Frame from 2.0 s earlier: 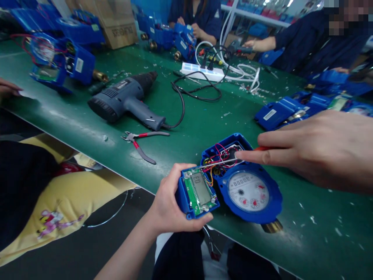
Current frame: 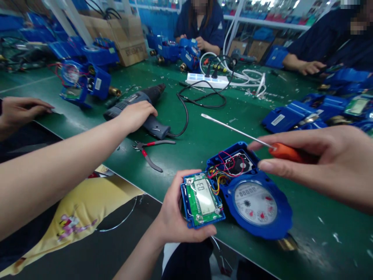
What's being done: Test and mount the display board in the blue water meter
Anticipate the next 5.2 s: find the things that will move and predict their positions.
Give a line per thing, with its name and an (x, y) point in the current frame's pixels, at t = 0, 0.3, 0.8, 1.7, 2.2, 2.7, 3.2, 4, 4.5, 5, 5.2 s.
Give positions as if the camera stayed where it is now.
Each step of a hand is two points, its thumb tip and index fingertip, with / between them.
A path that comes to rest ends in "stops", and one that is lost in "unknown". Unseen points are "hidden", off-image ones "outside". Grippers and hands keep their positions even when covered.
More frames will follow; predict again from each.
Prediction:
green LCD board in blue casing: (202, 200) (208, 202) (213, 210) (219, 212) (235, 172) (248, 192) (329, 175) (365, 189) (349, 190) (342, 190) (342, 190)
blue water meter body: (252, 194) (252, 194) (252, 194) (252, 194) (275, 209) (274, 215) (302, 205) (334, 203) (316, 190) stops
orange-handled screwdriver: (229, 164) (207, 164) (205, 168) (227, 159) (267, 142) (308, 202) outside outside outside outside outside
left hand: (221, 235)/(200, 173) (224, 220)/(200, 172) (221, 210)/(207, 178) (244, 244)/(210, 178) (261, 228)/(237, 125) (241, 184)/(233, 173) outside/(308, 171) (349, 193)/(361, 186) (325, 208)/(350, 208) (314, 206)/(358, 214) (320, 204)/(348, 212)

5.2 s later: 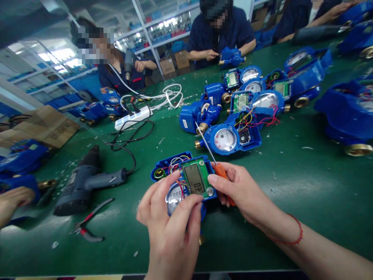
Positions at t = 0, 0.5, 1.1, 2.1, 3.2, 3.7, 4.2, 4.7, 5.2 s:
green LCD board in blue casing: (198, 179) (198, 179) (198, 178) (213, 178) (263, 219) (261, 212) stops
blue water meter body: (175, 193) (175, 193) (175, 193) (187, 191) (198, 205) (206, 210) stops
orange-handled screwdriver: (215, 163) (216, 163) (214, 165) (230, 165) (274, 190) (274, 188) (270, 189) stops
left hand: (190, 200)/(199, 198) (192, 198)/(193, 205) (191, 199)/(200, 196) (197, 210)/(186, 185) (245, 224)/(266, 185) (247, 276)/(272, 279) (302, 258)/(241, 191) (303, 250)/(244, 186) (307, 254)/(242, 185)
right hand: (204, 177)/(207, 179) (203, 178)/(207, 179) (202, 178)/(212, 181) (218, 178)/(230, 183) (268, 213)/(281, 213) (271, 205)/(276, 206) (267, 208)/(270, 209) (264, 208)/(271, 210) (264, 207)/(276, 213)

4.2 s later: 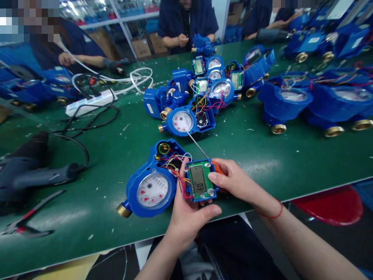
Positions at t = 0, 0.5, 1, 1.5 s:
left hand: (221, 205)/(191, 165) (223, 199)/(192, 160) stops

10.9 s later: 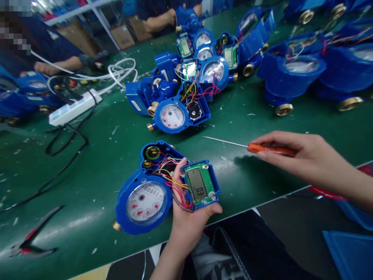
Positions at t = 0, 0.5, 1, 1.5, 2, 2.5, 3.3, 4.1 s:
orange-handled screwdriver: (249, 147) (260, 161) stops
left hand: (225, 205)/(183, 162) (222, 205)/(183, 160) (203, 208)/(198, 200) (188, 206)/(199, 203) (190, 202)/(199, 203) (169, 223)/(167, 237) (169, 211)/(180, 205) (195, 198)/(206, 147)
right hand: (256, 154)/(250, 149) (226, 224)/(211, 157) (211, 204)/(207, 154) (211, 209)/(207, 157) (211, 217)/(201, 163) (210, 213)/(201, 155) (211, 214)/(201, 153) (209, 217)/(199, 158)

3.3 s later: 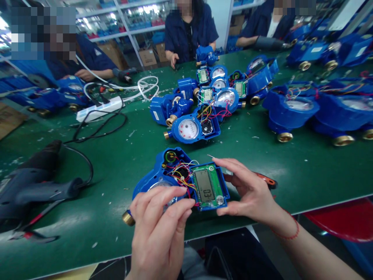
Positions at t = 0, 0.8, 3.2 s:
green LCD board in blue casing: (209, 187) (208, 191) (208, 176)
left hand: (181, 207)/(193, 202) (204, 201)/(219, 157) unknown
right hand: (218, 216)/(215, 161) (216, 219)/(214, 164) (210, 215)/(198, 154)

